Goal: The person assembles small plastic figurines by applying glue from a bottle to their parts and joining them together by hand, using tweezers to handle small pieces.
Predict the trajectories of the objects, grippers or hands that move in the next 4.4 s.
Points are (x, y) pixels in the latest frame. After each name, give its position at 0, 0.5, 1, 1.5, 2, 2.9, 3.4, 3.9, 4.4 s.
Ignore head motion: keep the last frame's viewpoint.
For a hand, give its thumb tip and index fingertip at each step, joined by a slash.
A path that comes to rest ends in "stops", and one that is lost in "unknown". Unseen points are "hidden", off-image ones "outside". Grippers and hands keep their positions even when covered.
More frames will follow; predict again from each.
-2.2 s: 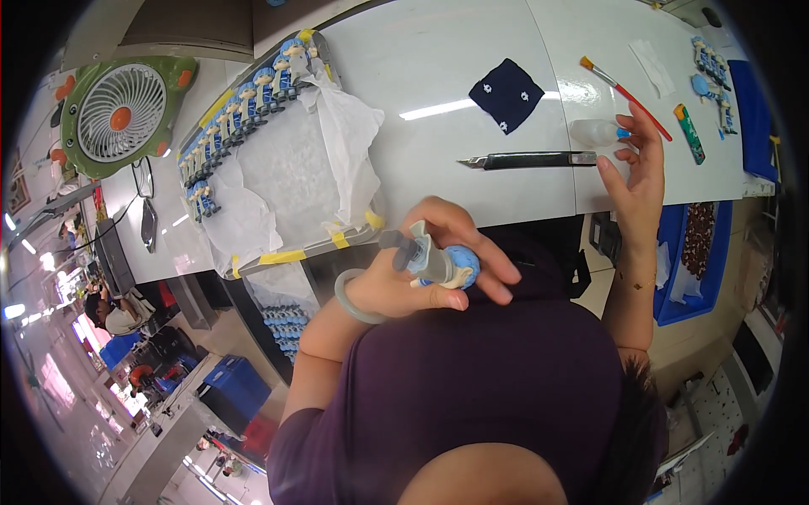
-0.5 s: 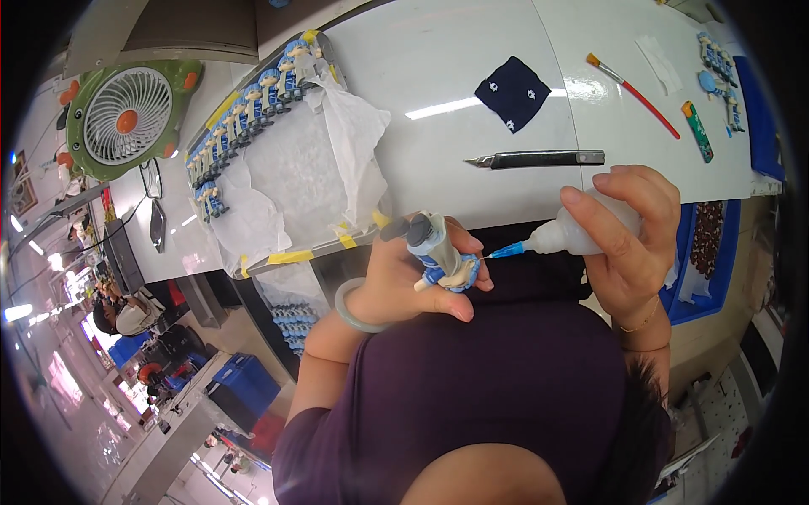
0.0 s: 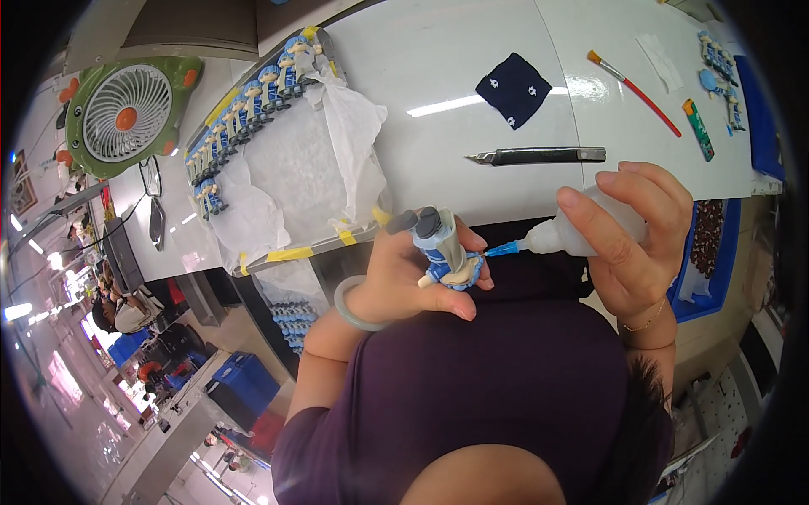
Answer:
blue-haired figurine: (444, 250) (443, 246) (434, 250) (430, 277) (421, 267) (425, 256) (430, 261) stops
glue bottle with blue nozzle: (580, 230) (579, 230) (621, 187) (644, 110) (626, 101) (636, 95) stops
green lighter: (699, 130) (699, 130) (699, 130) (699, 130) (699, 130) (696, 121) (689, 100) (683, 105) (682, 104)
left hand: (465, 331)/(476, 246) (467, 328)/(474, 243) (472, 309)/(472, 243) (477, 319)/(470, 264) (467, 301)/(444, 254) (465, 293)/(453, 242) (471, 298)/(463, 246) (470, 301)/(463, 253) (471, 301)/(465, 253)
right hand: (597, 228)/(567, 200) (599, 225)/(564, 206) (614, 186)/(609, 147) (628, 115)/(638, 94) (615, 116)/(620, 88) (695, 130)/(703, 111) (690, 103)/(678, 103) (699, 95)/(685, 120) (699, 95)/(687, 122)

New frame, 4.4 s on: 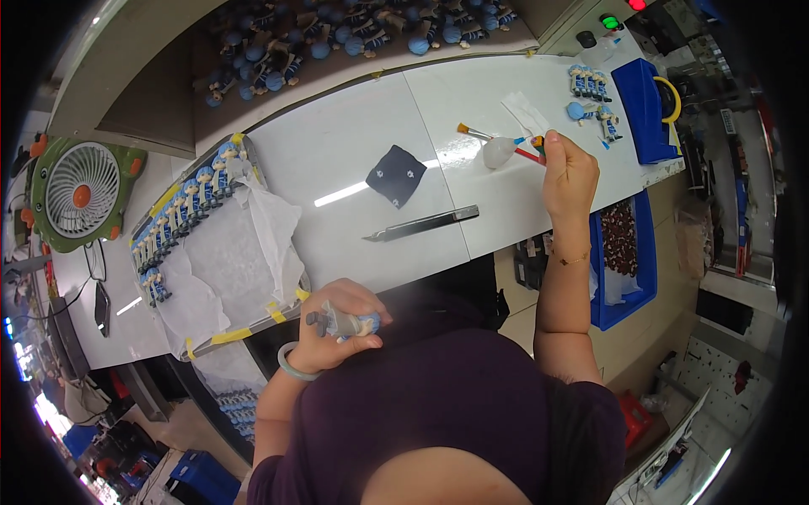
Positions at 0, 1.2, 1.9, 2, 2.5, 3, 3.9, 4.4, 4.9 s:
blue-haired figurine: (344, 323) (344, 318) (332, 302) (326, 300) (328, 300) (337, 310) (165, 284) (170, 285) (158, 285)
glue bottle with blue nozzle: (498, 151) (498, 151) (456, 183) (458, 177) (462, 178) (461, 173) (467, 174) stops
green lighter: (540, 145) (559, 148) (565, 154) stops
left hand: (380, 346)/(367, 311) (381, 343)/(366, 310) (372, 326)/(352, 292) (367, 324)/(346, 290) (369, 327)/(350, 290) (371, 323)/(362, 281) (174, 272)/(161, 264) (195, 297)/(178, 263) (183, 292)/(160, 272)
right hand: (552, 132)/(548, 158) (550, 150)/(560, 134) (470, 193)/(460, 166) (473, 188)/(464, 166) (481, 182)/(471, 156) (489, 174)/(482, 148) (493, 171)/(489, 152) stops

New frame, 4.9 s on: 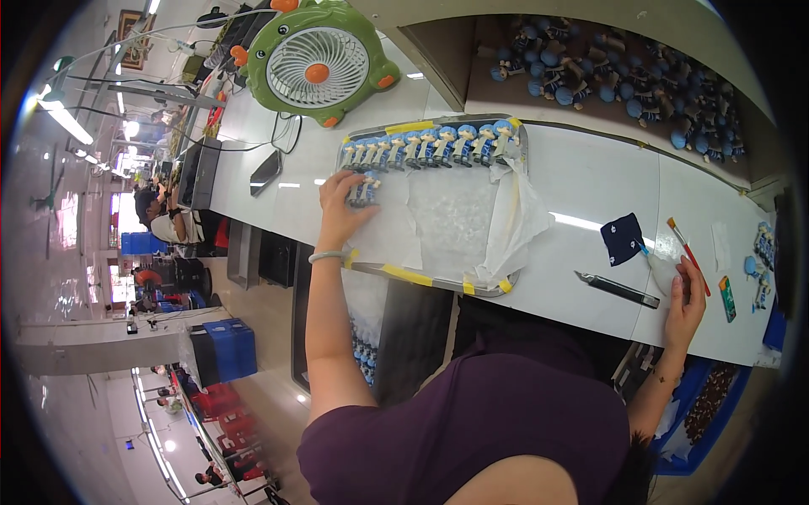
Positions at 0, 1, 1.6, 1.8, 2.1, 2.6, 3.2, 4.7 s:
blue-haired figurine: hidden hidden (607, 291) (600, 314) (607, 327) (596, 337) (592, 336) (571, 315)
left hand: (374, 210)/(364, 180) (605, 28)/(604, 15) (586, 277)/(616, 249) (582, 307)/(608, 284) (580, 322)/(604, 299) (594, 294)/(600, 328) (593, 299)/(586, 325) (573, 278)/(573, 302)
right hand: (679, 281)/(684, 262) (672, 283)/(682, 267) (684, 309)/(693, 302) (602, 348)/(620, 318) (591, 352)/(616, 325) (587, 364)/(610, 335) (580, 365)/(604, 332) (658, 288)/(673, 263)

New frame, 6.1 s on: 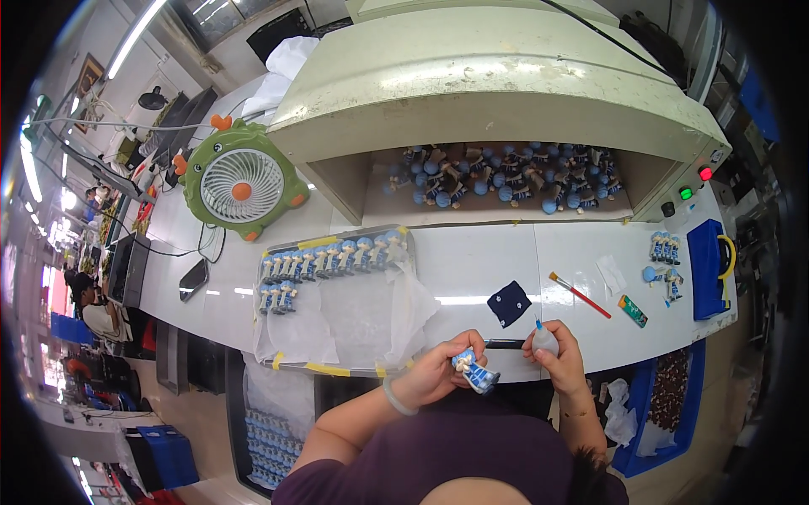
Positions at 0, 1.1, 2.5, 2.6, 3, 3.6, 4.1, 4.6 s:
glue bottle with blue nozzle: (545, 342) (530, 367) (522, 374) (521, 373) (520, 378) (555, 337) (556, 323) (546, 343)
blue-haired figurine: (474, 371) (472, 402) (453, 402) (453, 402) (451, 404) (452, 402) (458, 410) (468, 390)
left hand: (463, 343)/(475, 357) (472, 369)/(477, 378) (464, 364)/(470, 388) (464, 364)/(470, 388) (462, 364)/(469, 387) (461, 369)/(468, 390) (464, 380)/(473, 389) (457, 359)/(469, 366)
right hand: (535, 353)/(538, 335) (526, 376)/(532, 351) (530, 383)/(521, 371) (529, 385)/(519, 372) (524, 393)/(518, 385) (551, 349)/(555, 326) (552, 333)/(556, 312) (535, 359)/(544, 336)

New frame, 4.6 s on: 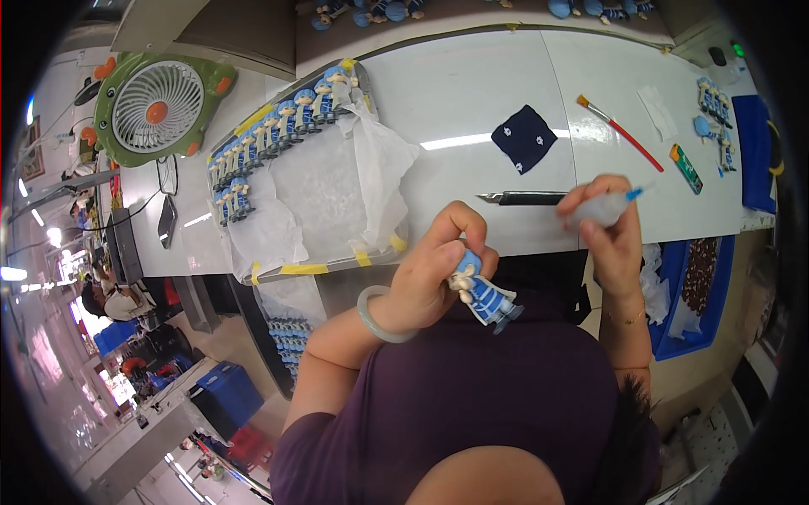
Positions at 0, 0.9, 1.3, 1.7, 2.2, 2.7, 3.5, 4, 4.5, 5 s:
glue bottle with blue nozzle: (603, 210) (590, 152) (580, 157) (586, 163) (586, 163) (586, 163) (586, 163) (586, 163) (586, 163) (579, 162)
blue-haired figurine: (482, 293) (472, 282) (466, 277) (474, 299) (480, 319) (493, 319) (492, 324) (499, 331) (500, 308) (467, 286)
small white tissue: (657, 112) (657, 112) (657, 112) (649, 113) (648, 117) (495, 281) (522, 291) (515, 281) (678, 113) (656, 116)
left hand: (455, 245)/(480, 247) (443, 232)/(475, 253) (441, 229)/(469, 249) (457, 240)/(488, 264) (471, 272)/(494, 284) (487, 264)/(510, 268) (497, 264)/(518, 268) (505, 272)/(523, 272) (485, 253)/(512, 272) (455, 227)/(494, 262)
right hand: (578, 227)/(589, 192) (594, 173)/(591, 138) (592, 166)/(595, 128) (652, 121)/(650, 113) (648, 120)/(646, 111) (506, 305)/(502, 300) (535, 306)/(529, 295) (529, 308)/(523, 300) (680, 121)/(683, 106) (579, 176)/(582, 140)

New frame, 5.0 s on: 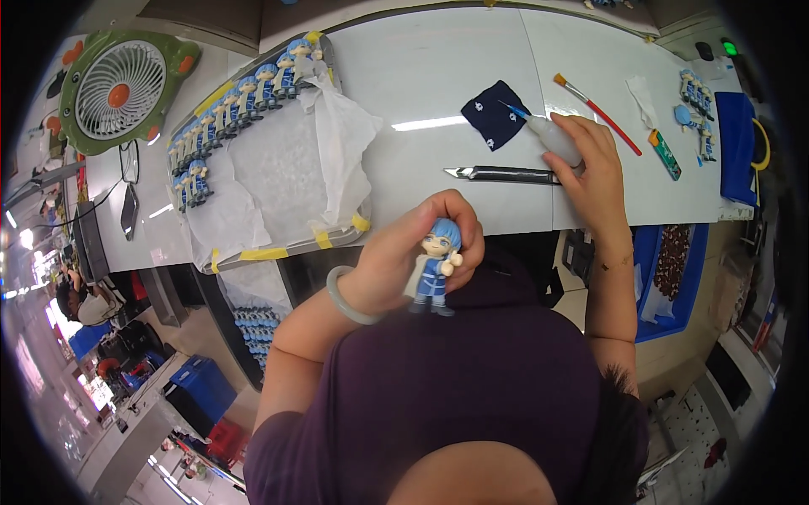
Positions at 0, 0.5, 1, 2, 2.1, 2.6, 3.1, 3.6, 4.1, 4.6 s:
glue bottle with blue nozzle: (556, 140) (566, 183) (546, 217) (530, 218) (529, 217) (523, 211) (513, 216) (504, 217) stops
blue-haired figurine: (436, 266) (449, 287) (441, 283) (423, 259) (423, 259) (420, 251) (414, 250) (419, 249) stops
left hand: (423, 201)/(465, 240) (439, 284)/(466, 235) (425, 266)/(452, 236) (417, 227)/(452, 235) (416, 224)/(451, 232) (404, 207)/(446, 221) (403, 193)/(441, 221) (402, 193)/(447, 218) stops
right hand: (554, 157)/(559, 120) (590, 197)/(551, 158) (540, 247)/(524, 206) (522, 236)/(523, 197) (525, 232)/(524, 193) (541, 222)/(530, 183) (536, 220)/(522, 190) (529, 233)/(514, 202) stops

